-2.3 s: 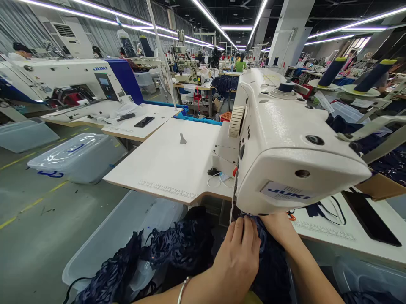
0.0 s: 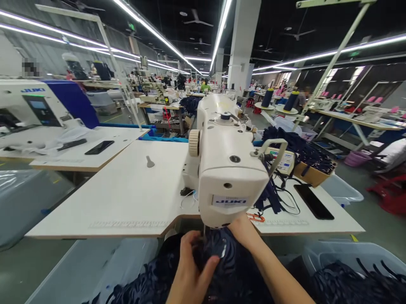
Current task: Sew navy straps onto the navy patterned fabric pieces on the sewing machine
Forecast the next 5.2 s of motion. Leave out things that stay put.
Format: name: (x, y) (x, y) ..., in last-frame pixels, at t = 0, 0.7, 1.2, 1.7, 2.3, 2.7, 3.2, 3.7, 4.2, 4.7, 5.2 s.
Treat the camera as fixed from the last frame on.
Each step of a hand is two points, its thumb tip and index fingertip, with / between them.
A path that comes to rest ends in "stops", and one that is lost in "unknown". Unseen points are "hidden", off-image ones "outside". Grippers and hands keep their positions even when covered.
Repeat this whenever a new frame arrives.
navy patterned fabric piece: (225, 262) (206, 270) (227, 282) (230, 294) (233, 300) (235, 302) (231, 293) (229, 292) (230, 296) (233, 295) (233, 289)
navy strap: hidden (249, 217) (258, 231) (225, 265) (225, 268) (229, 270) (233, 268) (236, 258) (253, 289) (237, 247) (229, 243)
left hand: (209, 250)/(200, 233) (144, 251)/(140, 246) (189, 258)/(190, 263) (217, 269)/(220, 271) (220, 273)/(228, 275) (223, 292)/(232, 296) (225, 277)/(217, 275) (228, 270)/(220, 267) (226, 271)/(218, 286) (228, 273)/(218, 271) (224, 266)/(212, 267)
right hand: (222, 215)/(216, 210) (269, 202)/(267, 207) (262, 232)/(257, 232) (229, 268)/(225, 267) (229, 270)/(224, 275) (230, 264)/(227, 272) (240, 270)/(233, 261) (232, 277)/(226, 271) (234, 273)/(240, 278) (229, 263)/(228, 259) (231, 246)/(226, 249)

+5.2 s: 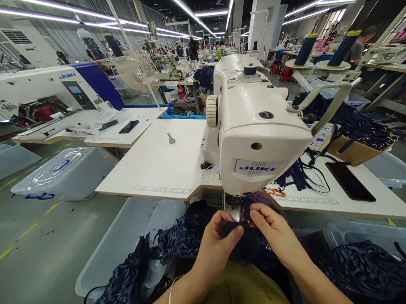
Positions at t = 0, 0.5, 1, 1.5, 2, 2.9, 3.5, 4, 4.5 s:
navy patterned fabric piece: (251, 245) (247, 242) (251, 239) (255, 239) (258, 239) (259, 237) (256, 226) (262, 225) (263, 235)
navy strap: (247, 209) (248, 205) (248, 201) (246, 200) hidden hidden hidden hidden hidden
left hand: (243, 227)/(231, 226) (236, 225)/(230, 215) (238, 231)/(245, 220) (242, 228)/(248, 218) (242, 220)/(245, 208) (245, 216)/(243, 201) (243, 216)/(242, 201) (244, 218)/(243, 205) (243, 261)/(240, 235)
right hand: (249, 212)/(244, 214) (245, 215)/(244, 217) (244, 208)/(247, 206) (245, 200)/(246, 201) (245, 191)/(246, 193) (243, 187)/(237, 185) (243, 198)/(240, 202) unknown

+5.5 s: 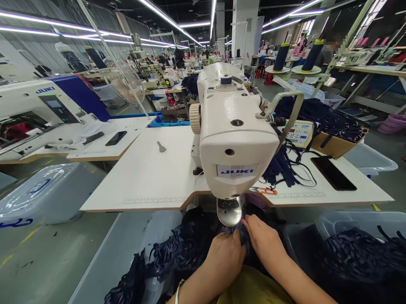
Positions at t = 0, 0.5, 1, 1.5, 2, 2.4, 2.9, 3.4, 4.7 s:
navy patterned fabric piece: (244, 245) (234, 242) (248, 240) (252, 239) stops
left hand: (243, 246)/(240, 237) (225, 223)/(222, 223) (226, 224)/(238, 213) (224, 218)/(232, 206) (224, 218)/(231, 204) (223, 217)/(230, 204) (236, 220)/(230, 205) (231, 222)/(233, 206) (232, 222)/(232, 206)
right hand: (246, 221)/(244, 228) (234, 219)/(230, 221) (238, 197)/(239, 201) (238, 193)/(239, 197) (237, 192)/(236, 197) (237, 193)/(236, 199) (238, 194)/(237, 199) (238, 195)/(241, 198) (237, 193)/(236, 192)

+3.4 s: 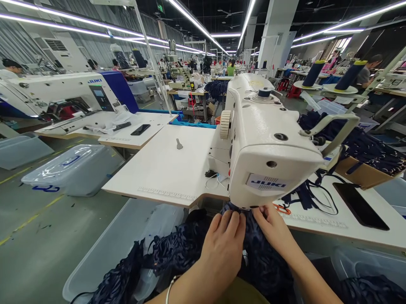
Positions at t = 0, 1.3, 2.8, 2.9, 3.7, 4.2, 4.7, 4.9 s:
navy patterned fabric piece: (263, 258) (261, 255) (260, 257) (260, 257) (254, 262) (263, 258) (255, 259) (255, 258)
navy strap: hidden hidden (274, 209) (265, 211) (257, 222) (265, 206) (255, 209) (254, 210)
left hand: (243, 232)/(246, 216) (242, 232)/(245, 215) (227, 240)/(243, 227) (226, 240)/(242, 224) (238, 255)/(247, 225) (247, 234)/(248, 223) (234, 227)/(243, 229) (236, 230)/(246, 231)
right hand: (252, 206)/(254, 209) (251, 203)/(249, 202) (270, 208)/(266, 212) (263, 218)/(258, 220) (252, 230)/(246, 229) (258, 208)/(257, 211) (249, 215)/(253, 215) (247, 214)/(248, 211)

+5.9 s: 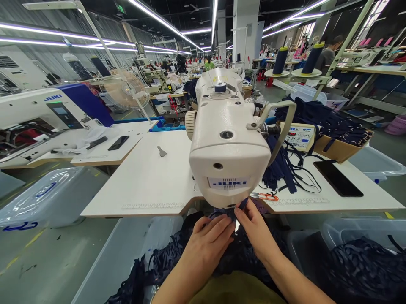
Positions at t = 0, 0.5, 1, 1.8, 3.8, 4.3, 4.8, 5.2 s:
navy patterned fabric piece: (240, 253) (241, 252) (249, 251) (251, 248) (247, 249) (247, 250) (247, 259) (254, 255)
left hand: (229, 236)/(237, 226) (229, 235)/(236, 224) (232, 234)/(237, 221) (236, 228)/(234, 214) (238, 232)/(235, 214) (236, 232)/(233, 214) (236, 233)/(237, 214) (251, 256)/(246, 228)
right hand: (236, 207)/(236, 208) (236, 208)/(235, 209) (235, 196)/(233, 193) (231, 193)/(224, 192) unknown

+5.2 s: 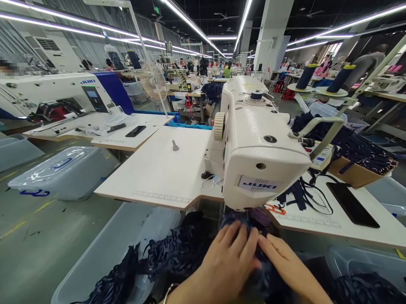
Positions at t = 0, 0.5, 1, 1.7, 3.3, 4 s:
navy patterned fabric piece: (260, 262) (255, 266) (242, 270) (253, 256) (263, 240) (249, 256)
left hand: (258, 262)/(255, 233) (249, 282)/(244, 275) (247, 260)/(240, 249) (240, 233)/(245, 220) (251, 256)/(244, 221) (231, 238)/(243, 229)
right hand: (258, 240)/(260, 255) (261, 246)/(260, 261) (250, 249)/(241, 245) (247, 206)/(247, 206) (281, 222)/(284, 227) (254, 221)/(248, 210)

